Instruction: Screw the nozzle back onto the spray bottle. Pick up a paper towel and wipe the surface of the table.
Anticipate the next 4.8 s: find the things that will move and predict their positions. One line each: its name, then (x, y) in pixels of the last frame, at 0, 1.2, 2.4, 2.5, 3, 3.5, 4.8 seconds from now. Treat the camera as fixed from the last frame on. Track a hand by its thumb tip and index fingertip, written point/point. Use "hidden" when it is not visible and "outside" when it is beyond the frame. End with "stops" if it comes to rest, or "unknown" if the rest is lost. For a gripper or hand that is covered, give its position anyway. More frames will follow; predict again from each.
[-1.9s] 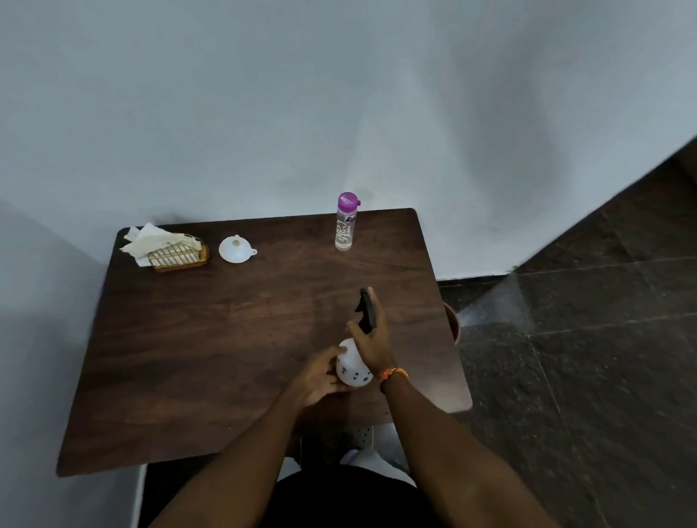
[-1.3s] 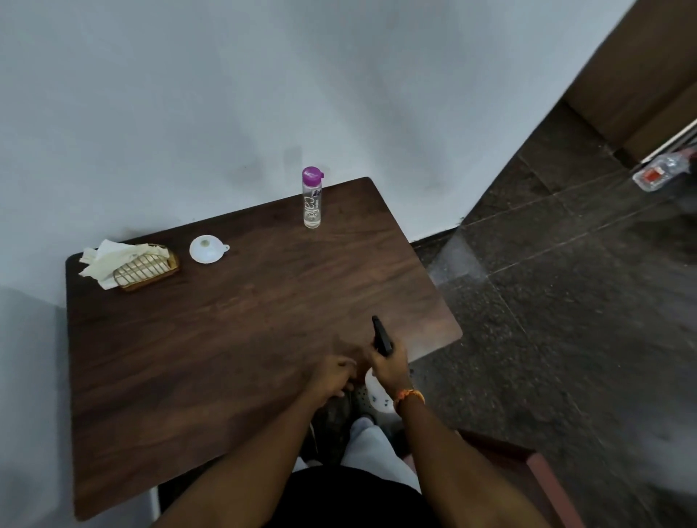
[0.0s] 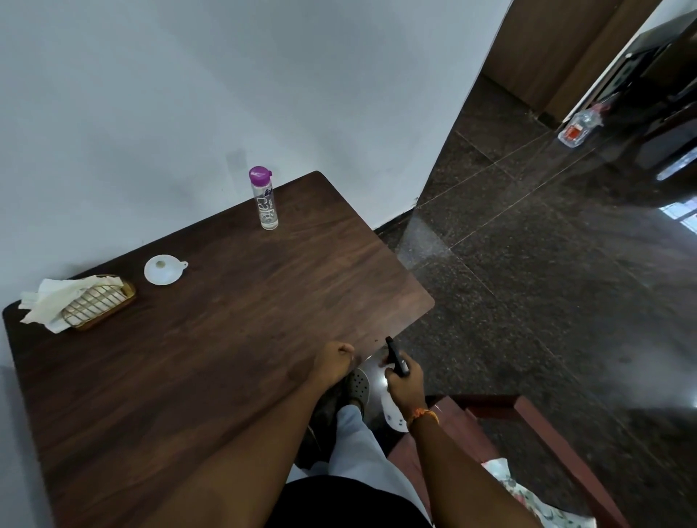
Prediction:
white spray bottle with black nozzle: (395, 397) (405, 359) (227, 247) (228, 248) (219, 232) stops
left hand: (345, 358)/(353, 362) (302, 332)/(306, 338) (223, 251)/(237, 256) (224, 251)/(233, 255) (216, 250)/(212, 242) (199, 273)/(196, 267) (89, 370)/(79, 366)
right hand: (391, 375)/(382, 366) (383, 347)/(377, 335) (224, 255)/(229, 237) (230, 259)/(240, 241) (231, 235)/(235, 220) (220, 260)/(219, 263) (40, 262)/(34, 263)

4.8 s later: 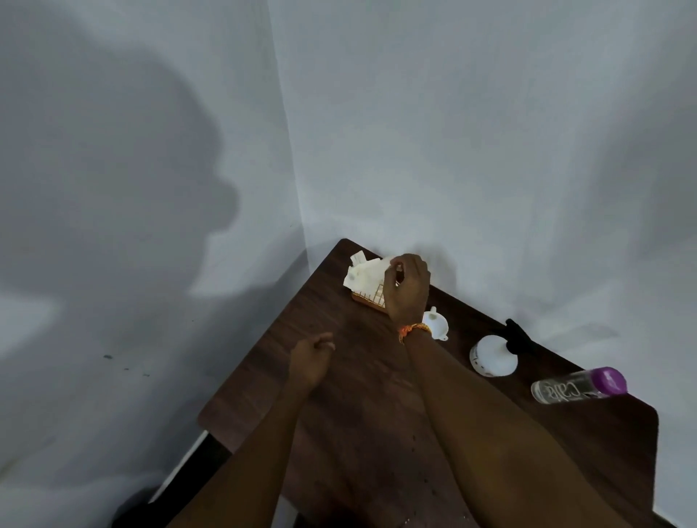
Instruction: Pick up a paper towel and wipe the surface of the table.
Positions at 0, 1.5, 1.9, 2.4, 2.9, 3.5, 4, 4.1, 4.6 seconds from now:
white paper towel: hidden (468, 487) outside (491, 411) (530, 456) outside (597, 465) (626, 486) outside
left hand: (333, 345)/(332, 333) (444, 515)/(460, 481) outside/(537, 523) (458, 443)/(474, 410) (507, 488)/(513, 452) outside (581, 493)/(580, 465) (607, 511)/(611, 482) outside
right hand: (397, 268)/(394, 266) (449, 512)/(476, 491) outside (471, 438)/(488, 410) (518, 478)/(531, 453) outside (596, 483)/(597, 460) (630, 505)/(624, 481) outside

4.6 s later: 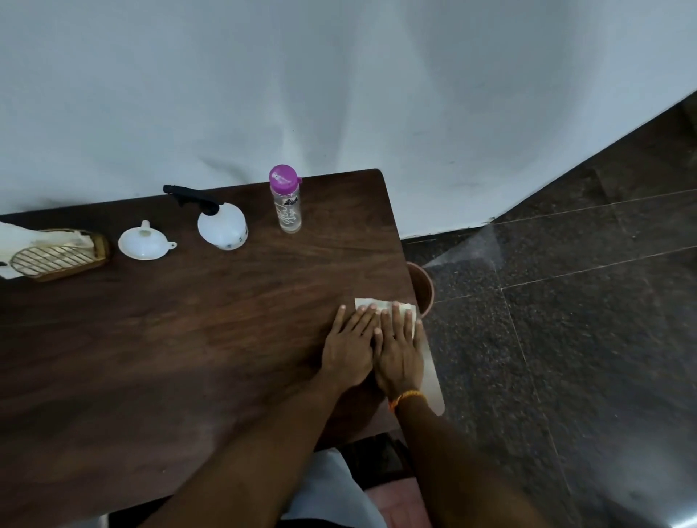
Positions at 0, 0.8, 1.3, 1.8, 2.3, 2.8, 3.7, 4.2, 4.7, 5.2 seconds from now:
white paper towel: (387, 316) (267, 376) (267, 309) (241, 390) (269, 447) (304, 363) (367, 326) (420, 377) (315, 364) (373, 418)
left hand: (375, 341)/(376, 314) (254, 414)/(257, 374) (252, 333)/(253, 305) (225, 431)/(225, 390) (248, 496)/(248, 452) (293, 393)/(290, 360) (360, 351)/(353, 323) (407, 407)/(408, 373) (303, 402)/(298, 367) (368, 454)/(365, 412)
right hand: (379, 333)/(389, 311) (260, 401)/(265, 370) (254, 333)/(262, 302) (227, 421)/(234, 384) (249, 485)/(262, 442) (294, 390)/(300, 357) (355, 354)/(364, 321) (394, 408)/(418, 378) (296, 405)/(309, 364) (361, 461)/(366, 419)

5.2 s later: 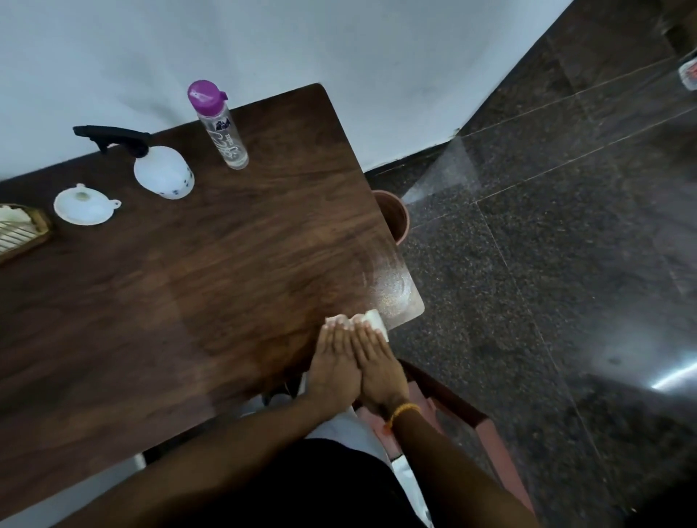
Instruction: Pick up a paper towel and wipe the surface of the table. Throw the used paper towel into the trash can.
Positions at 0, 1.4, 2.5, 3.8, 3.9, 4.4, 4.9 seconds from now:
white paper towel: (357, 328) (203, 235) (258, 376) (355, 254) (340, 254) (257, 274) (276, 293)
left hand: (356, 357)/(349, 324) (201, 265)/(186, 237) (258, 419)/(253, 391) (343, 279)/(334, 252) (319, 274)/(308, 245) (247, 287)/(241, 265) (255, 283)/(262, 293)
right hand: (354, 367)/(351, 331) (199, 280)/(198, 237) (256, 421)/(255, 378) (343, 285)/(343, 255) (335, 272)/(337, 243) (269, 270)/(254, 265) (283, 287)/(283, 270)

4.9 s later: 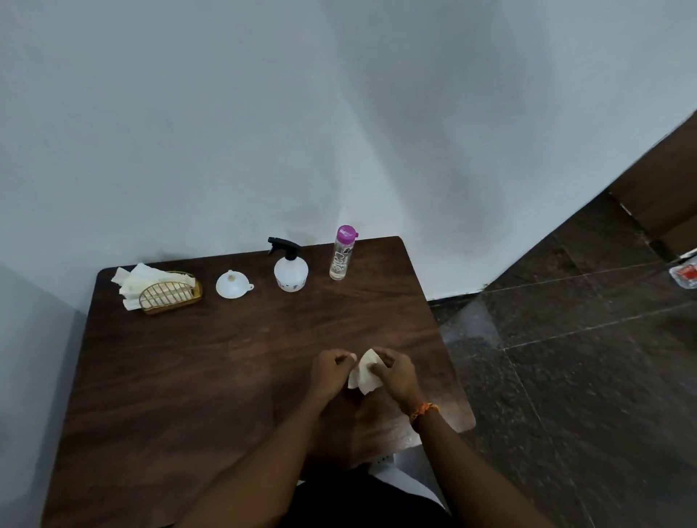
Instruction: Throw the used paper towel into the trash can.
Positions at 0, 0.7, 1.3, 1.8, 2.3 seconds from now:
white paper towel: (366, 371) (455, 337) (482, 306) (472, 316) (467, 328)
left hand: (353, 359)/(356, 369) (443, 336)/(444, 332) (470, 301)/(475, 304) (464, 319)/(460, 313) (458, 325)/(455, 329)
right hand: (371, 367)/(371, 355) (464, 336)/(460, 336) (497, 311)/(488, 305) (484, 328)/(477, 316) (475, 333)/(472, 332)

